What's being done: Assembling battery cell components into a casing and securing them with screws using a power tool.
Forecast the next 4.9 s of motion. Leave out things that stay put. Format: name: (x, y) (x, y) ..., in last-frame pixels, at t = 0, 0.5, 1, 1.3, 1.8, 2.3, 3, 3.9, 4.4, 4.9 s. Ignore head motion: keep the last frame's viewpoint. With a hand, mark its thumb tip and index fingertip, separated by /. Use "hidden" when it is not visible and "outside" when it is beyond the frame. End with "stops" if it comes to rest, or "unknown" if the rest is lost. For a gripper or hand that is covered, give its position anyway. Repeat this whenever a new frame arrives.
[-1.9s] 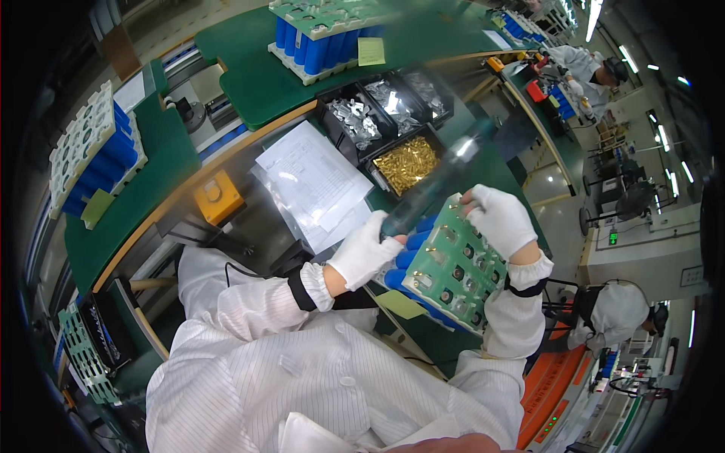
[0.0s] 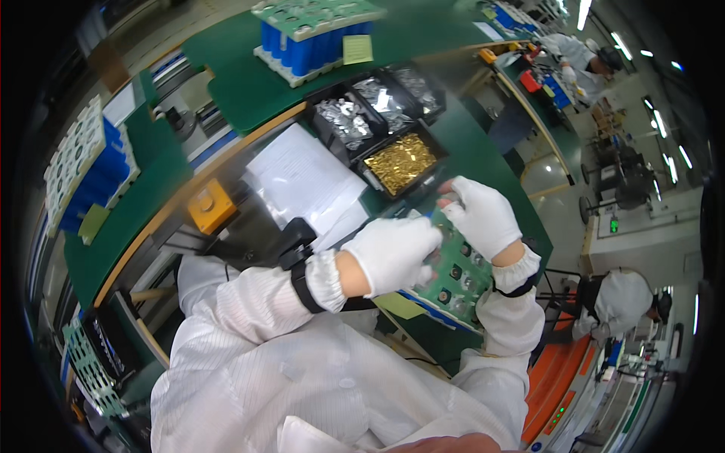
first bunch of silver metal tabs: hidden hidden hidden hidden hidden (366, 115) (411, 171) (469, 243) (468, 247) (456, 226)
left hand: (428, 270)/(423, 255) (409, 273)/(409, 265) (389, 200)/(392, 193) (347, 117)/(342, 108) (335, 112)/(333, 111) (362, 117)/(364, 115) (408, 168)/(411, 159) (459, 228)/(462, 222) (468, 242)/(467, 235) (467, 237)/(462, 232)
right hand: (450, 204)/(450, 196) (446, 197)/(445, 192) (429, 178)/(438, 167) (411, 181)/(422, 174) (405, 179)/(414, 180) (409, 175)/(416, 159) (431, 170)/(432, 162) (488, 236)/(489, 228) (487, 236)/(487, 230) (491, 243)/(494, 234)

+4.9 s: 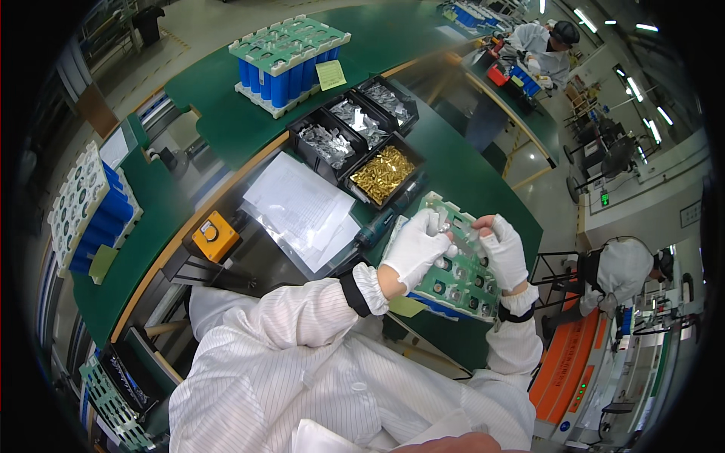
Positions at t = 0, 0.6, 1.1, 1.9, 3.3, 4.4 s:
first bunch of silver metal tabs: (439, 223) (439, 222) (445, 221) (450, 230) (453, 228) (461, 244)
left hand: (451, 232)/(446, 227) (434, 218)/(442, 219) (447, 222)/(457, 214) (460, 236)/(458, 235) (455, 238)/(465, 226) (463, 259)/(466, 258)
right hand: (475, 234)/(476, 226) (467, 244)/(470, 240) (468, 247)/(472, 240) (484, 246)/(486, 243) (457, 294)/(461, 287) (507, 263)/(507, 258)

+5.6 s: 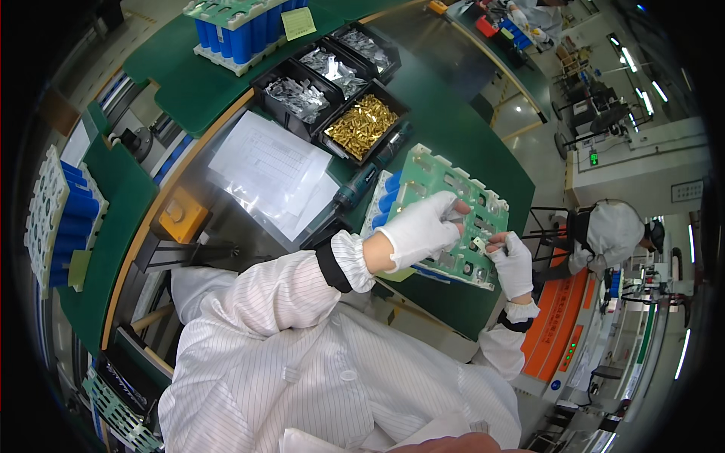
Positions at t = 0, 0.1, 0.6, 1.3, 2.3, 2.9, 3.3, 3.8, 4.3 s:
second bunch of silver metal tabs: hidden hidden hidden hidden hidden (424, 133) (483, 170) (467, 205) hidden
small silver metal tab: hidden hidden hidden hidden (370, 26) (463, 103) (522, 179) (483, 205) (488, 203)
left hand: (462, 229)/(465, 214) (456, 223)/(462, 205) (433, 181)/(448, 178) (313, 99)/(308, 88) (324, 100)/(316, 87) (430, 131)/(430, 140) (469, 152)/(475, 159) (456, 193)/(461, 194) (455, 259)/(466, 238)
right hand: (490, 248)/(494, 242) (488, 248)/(493, 243) (487, 244)/(494, 240) (429, 63)/(433, 62) (376, 28)/(376, 28) (448, 156)/(446, 134) (528, 195)/(531, 174) (495, 211)/(495, 206) (488, 256)/(493, 249)

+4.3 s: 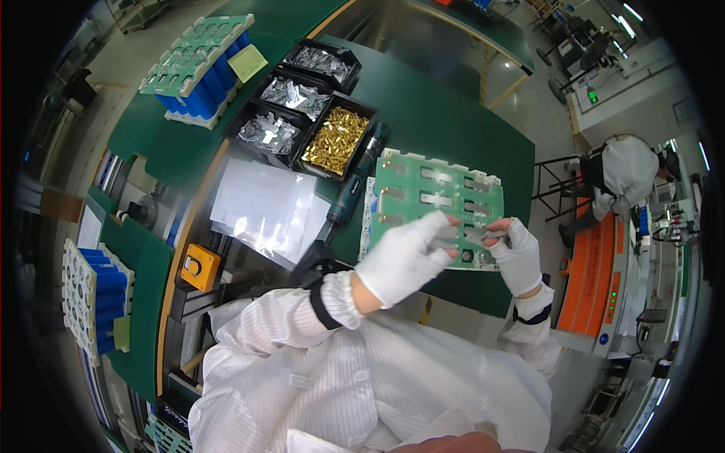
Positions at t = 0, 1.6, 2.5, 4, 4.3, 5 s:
paper form in a clear sleeve: hidden (261, 205) (394, 203) hidden hidden (410, 216)
left hand: (446, 254)/(453, 231) (269, 226)/(270, 215) (431, 218)/(428, 215) (226, 327)/(223, 321) (228, 330)/(226, 323) (222, 338)/(219, 327)
right hand: (488, 239)/(491, 232) (543, 233)/(544, 223) (509, 297)/(495, 290) (155, 273)/(149, 264) (147, 259)/(143, 249) (147, 262)/(145, 254)

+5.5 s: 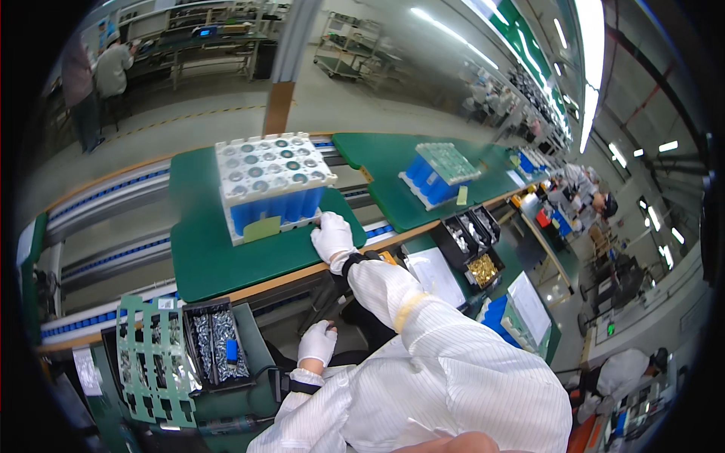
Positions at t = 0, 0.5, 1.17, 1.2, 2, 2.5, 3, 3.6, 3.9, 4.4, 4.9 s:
left hand: (334, 328)/(331, 324) (335, 333)/(332, 327) (344, 331)/(340, 326) (345, 331)/(340, 326) (349, 330)/(345, 329) (349, 332)/(343, 330) (347, 333)/(342, 331) (350, 331)/(345, 329) (352, 325)/(340, 316) (355, 318)/(352, 314) (350, 331)/(343, 332)
right hand: (318, 227)/(322, 224) (330, 219)/(328, 216) (327, 207)/(325, 203) (327, 206)/(327, 202) (330, 196)/(327, 191) (336, 199)/(332, 193) (332, 199)/(330, 195) (334, 196)/(332, 192) (342, 191)/(341, 179) (189, 325)/(165, 315) (248, 222)/(233, 203)

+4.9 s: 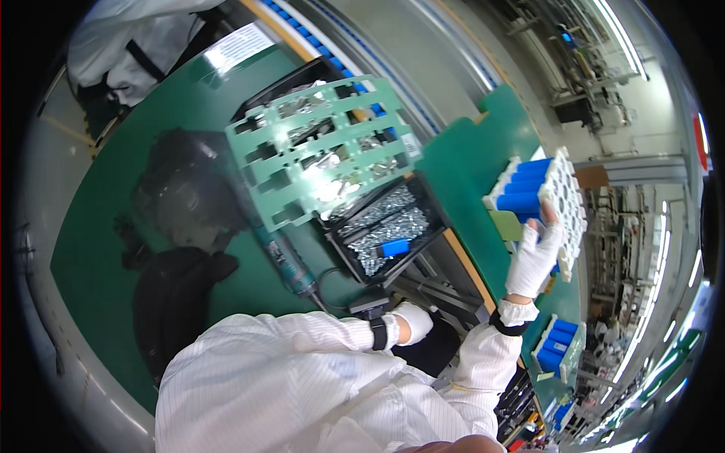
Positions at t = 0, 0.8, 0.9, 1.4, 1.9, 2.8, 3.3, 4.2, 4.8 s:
paper form in a clear sleeve: hidden hidden hidden (596, 281) (472, 259) (477, 213) (473, 241) (471, 243) (460, 230)
small blue stamp: (394, 248) (394, 248) (394, 248) (394, 248) (394, 248) (391, 248) (489, 233) (472, 228) (401, 242)
left hand: (421, 336)/(416, 329) (408, 335)/(403, 328) (407, 335)/(402, 327) (428, 333)/(426, 324) (449, 310)/(447, 309) (457, 277)/(453, 277) (455, 271)/(454, 292) (455, 273)/(453, 294) (442, 276)/(437, 282)
right hand: (531, 223)/(546, 202) (564, 236)/(559, 229) (566, 230)/(560, 223) (568, 302)/(568, 296) (447, 319)/(445, 313) (396, 253)/(413, 245) (503, 243)/(498, 228) (485, 239)/(479, 226) (408, 263)/(426, 235)

